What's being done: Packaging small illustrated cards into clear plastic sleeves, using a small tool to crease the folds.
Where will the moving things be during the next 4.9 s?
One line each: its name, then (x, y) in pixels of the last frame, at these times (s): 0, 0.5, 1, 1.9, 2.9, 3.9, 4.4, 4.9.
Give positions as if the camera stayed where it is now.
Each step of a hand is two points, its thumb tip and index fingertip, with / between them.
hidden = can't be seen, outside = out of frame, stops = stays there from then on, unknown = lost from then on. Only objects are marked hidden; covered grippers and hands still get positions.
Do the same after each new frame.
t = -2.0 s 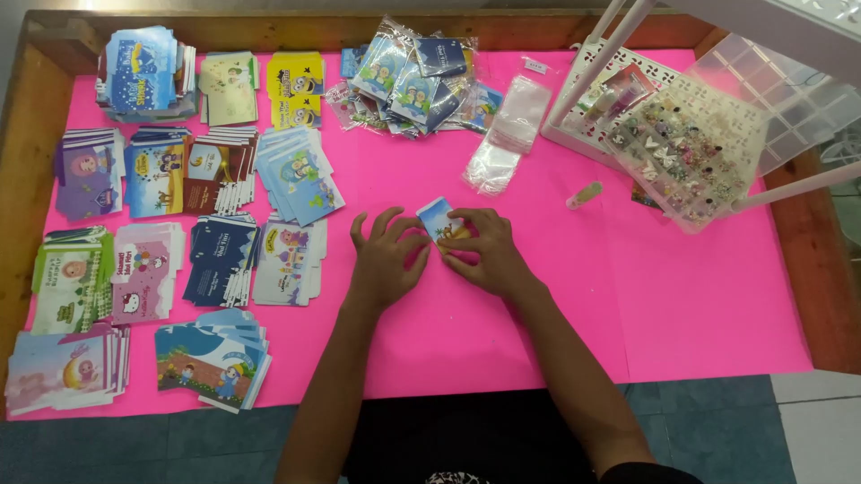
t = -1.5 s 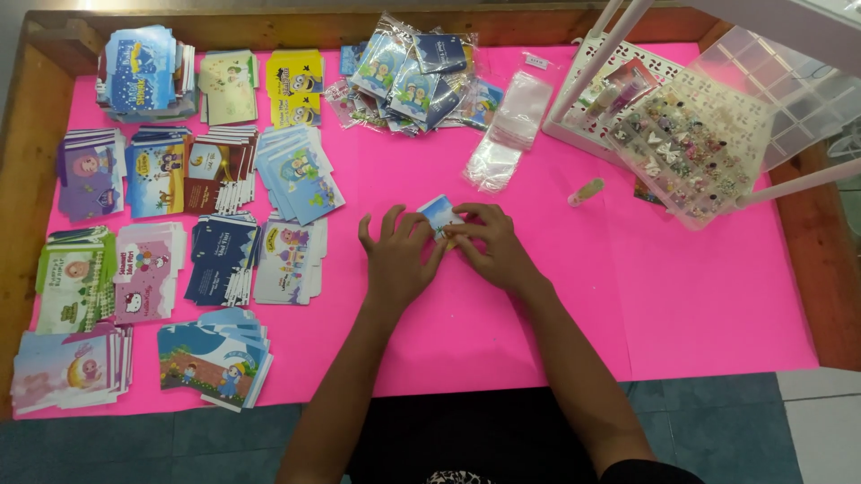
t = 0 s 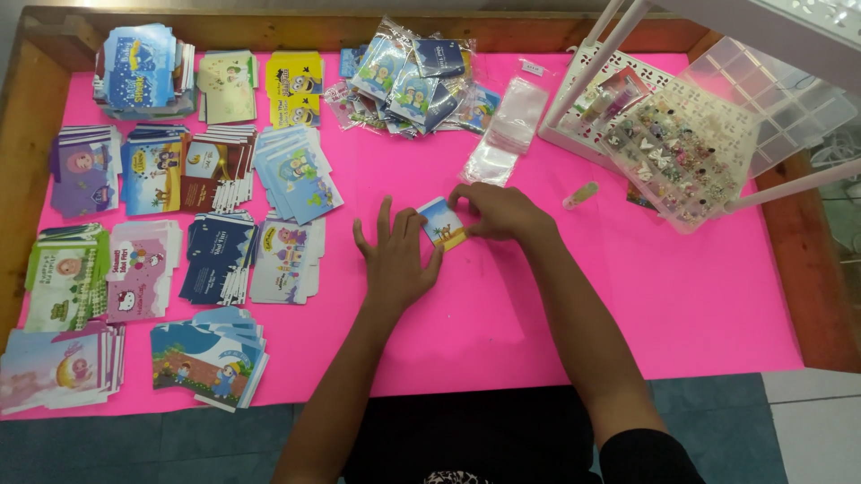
blue and yellow illustrated card envelope: (441, 225) (442, 224) (437, 228) (428, 233) stops
small pale green glue tube: (580, 196) (580, 196) (580, 196) (587, 191) (451, 257) (471, 246) (470, 246) (460, 239)
left hand: (439, 246)/(422, 225) (439, 251)/(416, 217) (427, 235)/(409, 238) (412, 227)/(405, 223) stops
right hand: (472, 232)/(458, 207) (476, 234)/(445, 187) (439, 261)/(439, 228) (578, 189)/(597, 184) (446, 265)/(436, 249) (462, 251)/(470, 239) (461, 251)/(469, 239) (451, 239)/(460, 228)

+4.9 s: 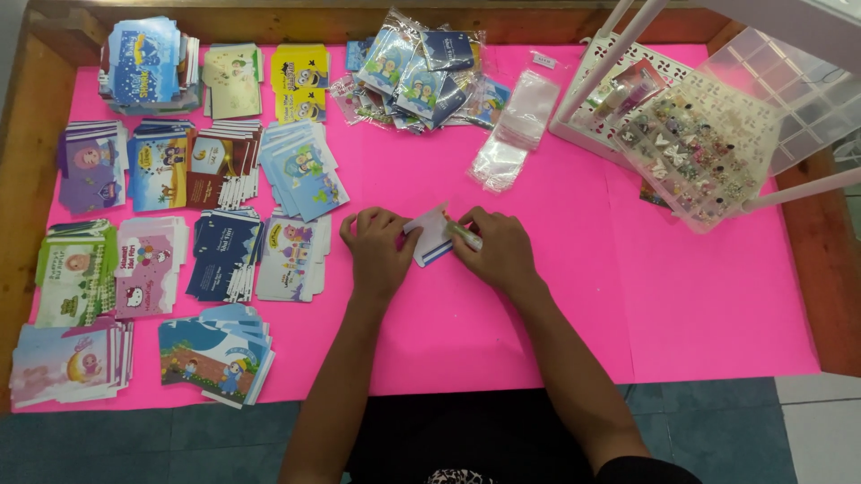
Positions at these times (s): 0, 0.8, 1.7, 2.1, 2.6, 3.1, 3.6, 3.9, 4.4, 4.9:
blue and yellow illustrated card envelope: (430, 237) (438, 236) (442, 231) (444, 233) (444, 233) (427, 209) (441, 224) (433, 219) (436, 220) (448, 235)
small pale green glue tube: (465, 237) (607, 187) stops
clear plastic sleeve: (498, 164) (498, 164) (498, 164) (498, 164) (498, 164) (498, 164) (498, 164) (498, 164) (498, 161) (463, 214)
left hand: (419, 229)/(413, 224) (441, 247)/(443, 240) (436, 250)/(455, 223) (430, 249)/(449, 216) (436, 246)/(437, 214) (434, 230)/(445, 245) (444, 240)/(438, 249) (433, 230)/(433, 244) (434, 230)/(431, 245) (447, 242)/(447, 248)
right hand: (456, 237)/(466, 225) (602, 183)/(612, 179) (584, 205)/(649, 159) (455, 226)/(455, 201) (454, 237)/(461, 217) (431, 242)/(434, 222) (450, 231)/(461, 239) (491, 185)/(505, 168) (509, 177)/(504, 172) (495, 205)/(462, 200)

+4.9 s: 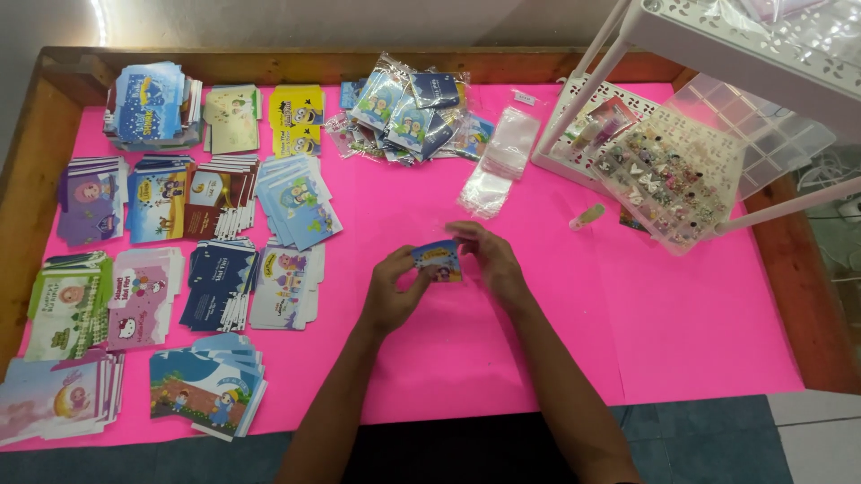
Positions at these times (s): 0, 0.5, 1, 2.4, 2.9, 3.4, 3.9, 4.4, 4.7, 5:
blue and yellow illustrated card envelope: (437, 262) (460, 264) (450, 265) (448, 243) (428, 282) (419, 274) (422, 132) (418, 104) stops
clear plastic sleeve: (451, 242) (429, 241) (428, 251) (434, 263) (428, 277) (419, 267) (426, 129) (420, 101) stops
left hand: (436, 269)/(436, 274) (410, 253)/(421, 253) (418, 255)/(427, 260) (427, 265)/(432, 263) (426, 264)/(432, 265) (411, 251)/(419, 246) (395, 240)/(399, 225) (411, 249)/(416, 240) (408, 240)/(412, 232) (334, 159)/(335, 150)
right hand: (481, 233)/(450, 228) (465, 267)/(466, 269) (456, 268)/(462, 268) (458, 240)/(470, 207) (432, 273)/(439, 255) (439, 267)/(440, 252) (456, 133)/(453, 134) (448, 215)/(441, 201) (445, 257)/(437, 249) (442, 260)/(435, 255)

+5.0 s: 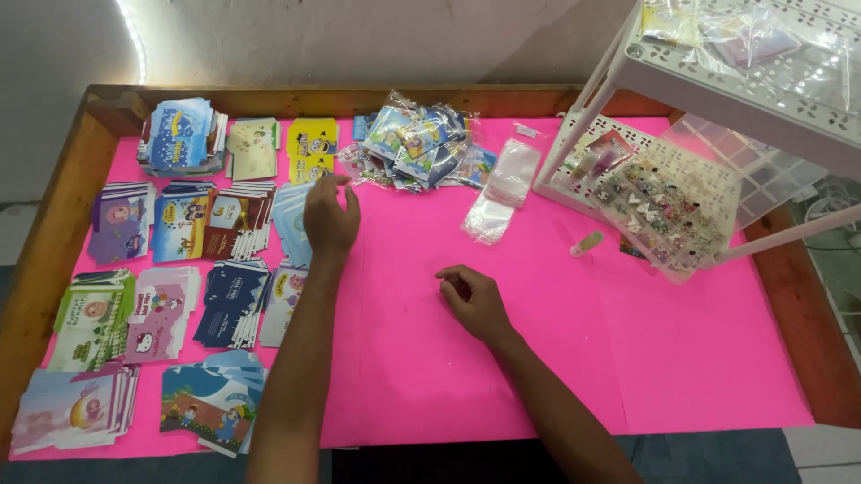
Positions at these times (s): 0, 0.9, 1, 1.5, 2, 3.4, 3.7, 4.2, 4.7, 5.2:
yellow Minion card envelope: (312, 149) (355, 228) (383, 273) (447, 274) (440, 271) (438, 271) (436, 272) (437, 272) (433, 270) (452, 278)
left hand: (345, 188)/(346, 180) (353, 202)/(359, 212) (385, 243)/(389, 259) (447, 281)/(431, 254) (437, 310)/(434, 300) (430, 301)/(434, 297) (433, 300)/(434, 290) (434, 303)/(433, 289) (433, 306)/(444, 285) (417, 297)/(424, 300)
right hand: (444, 285)/(438, 280) (446, 284)/(450, 252) (455, 279)/(455, 240) (458, 287)/(457, 283) (457, 304)/(460, 277) (457, 302)/(457, 292) (461, 303)/(458, 289) (461, 303)/(458, 287) (466, 299)/(446, 273) (443, 312)/(441, 293)

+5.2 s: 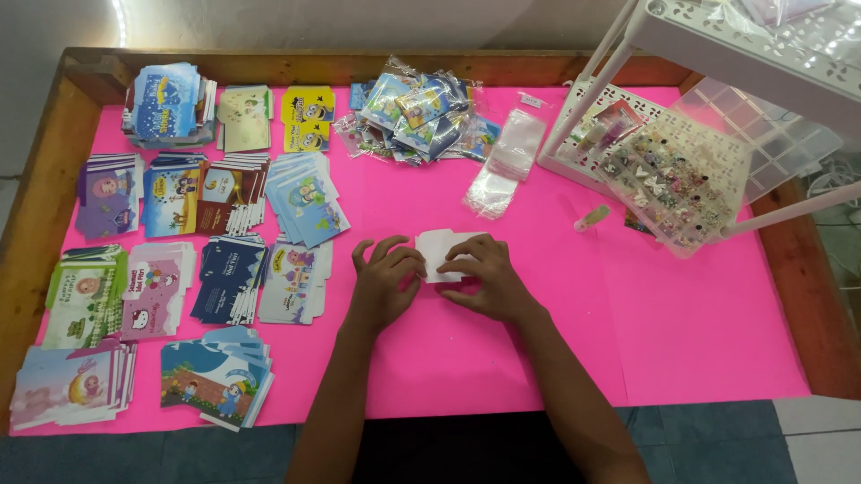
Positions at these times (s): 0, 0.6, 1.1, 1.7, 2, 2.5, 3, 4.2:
left hand: (415, 274)/(421, 278) (427, 281)/(424, 278) (430, 275)/(424, 277) (426, 273)/(413, 258) (422, 275)/(408, 247) (429, 270)/(410, 236) (427, 266)/(419, 249) (429, 268)/(419, 254)
right hand: (441, 290)/(439, 271) (445, 280)/(447, 276) (445, 275)/(445, 273) (440, 271)/(443, 261) (453, 274)/(451, 261) (453, 273)/(451, 260) (458, 272)/(447, 262) (469, 250)/(475, 235)

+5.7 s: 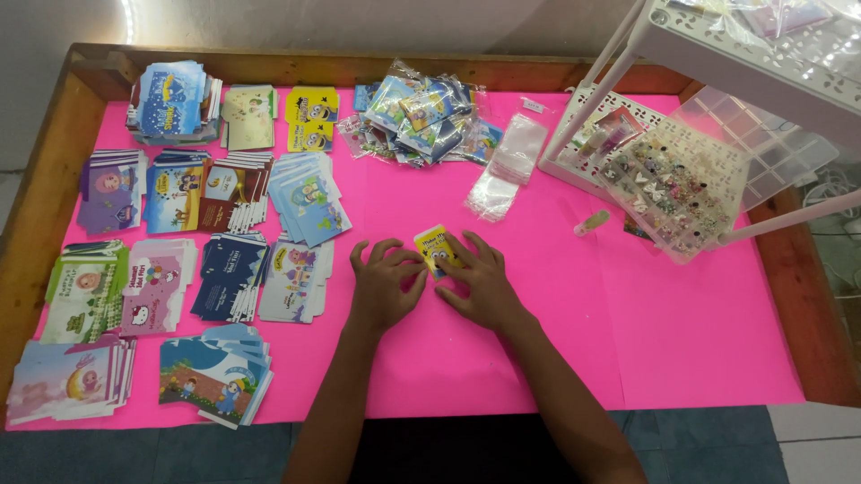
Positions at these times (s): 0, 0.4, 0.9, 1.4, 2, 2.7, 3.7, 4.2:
right hand: (437, 289)/(435, 261) (438, 287)/(435, 264) (459, 265)/(455, 256) (462, 265)/(464, 260) (462, 263)/(461, 252) (463, 263)/(450, 241) (459, 245)/(466, 208) (439, 273)/(441, 266)

